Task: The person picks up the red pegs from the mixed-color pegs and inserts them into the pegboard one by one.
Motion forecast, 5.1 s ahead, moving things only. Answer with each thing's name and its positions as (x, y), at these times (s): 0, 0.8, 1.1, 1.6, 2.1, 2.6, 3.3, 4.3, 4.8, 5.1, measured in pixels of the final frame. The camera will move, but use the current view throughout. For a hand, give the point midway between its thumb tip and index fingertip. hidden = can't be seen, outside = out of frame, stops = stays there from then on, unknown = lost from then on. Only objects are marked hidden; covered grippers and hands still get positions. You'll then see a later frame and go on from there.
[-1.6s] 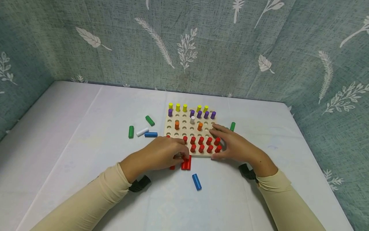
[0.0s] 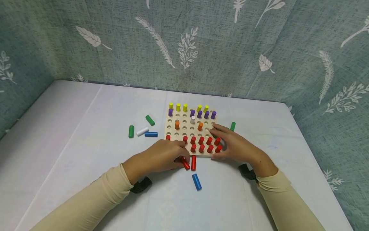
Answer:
red peg: (186, 164) (189, 155) (188, 152) (187, 147) (184, 143) (184, 142) (185, 142) (185, 145) stops
left hand: (182, 165) (184, 157) (184, 154) (183, 150) (181, 144) (180, 144) (181, 145) stops

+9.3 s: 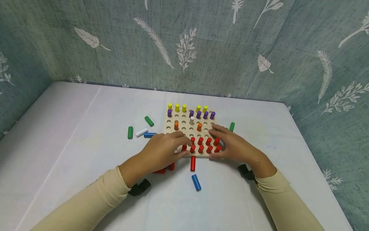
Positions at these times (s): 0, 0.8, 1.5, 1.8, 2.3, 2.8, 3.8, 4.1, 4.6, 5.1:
red peg: (193, 164) (193, 164) (192, 164) (191, 165) (190, 166) (190, 168) (191, 165) (191, 159) (184, 144) (180, 141)
left hand: (186, 150) (189, 165) (187, 169) (186, 169) (186, 170) (187, 171) (188, 169) (187, 162) (181, 147) (178, 142)

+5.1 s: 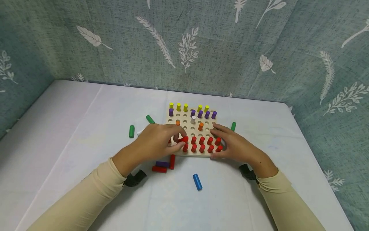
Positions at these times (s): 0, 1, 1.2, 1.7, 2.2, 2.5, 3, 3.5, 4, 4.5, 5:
left hand: (179, 142) (175, 140) (175, 140) (174, 139) (173, 139) (172, 138) (173, 138) (173, 139) (172, 141) (174, 139) (170, 140)

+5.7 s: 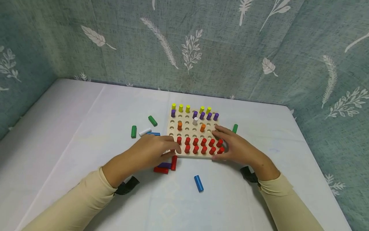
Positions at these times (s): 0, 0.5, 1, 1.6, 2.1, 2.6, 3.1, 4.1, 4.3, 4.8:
red peg: (161, 170) (161, 170) (164, 172) (164, 169) (167, 165) (168, 159) (169, 152) (172, 149) (173, 149) (175, 147)
purple peg: (164, 165) (164, 165) hidden hidden (163, 159) (162, 157) (167, 159) stops
left hand: (172, 155) (166, 165) (163, 173) (164, 172) (168, 166) (168, 161) (166, 154) (169, 150) stops

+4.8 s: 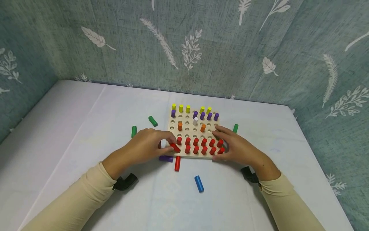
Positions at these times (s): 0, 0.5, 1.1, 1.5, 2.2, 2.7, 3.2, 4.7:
left hand: (170, 148) (171, 150) (172, 149) (172, 150) (175, 150) (176, 150) (176, 151) (172, 162)

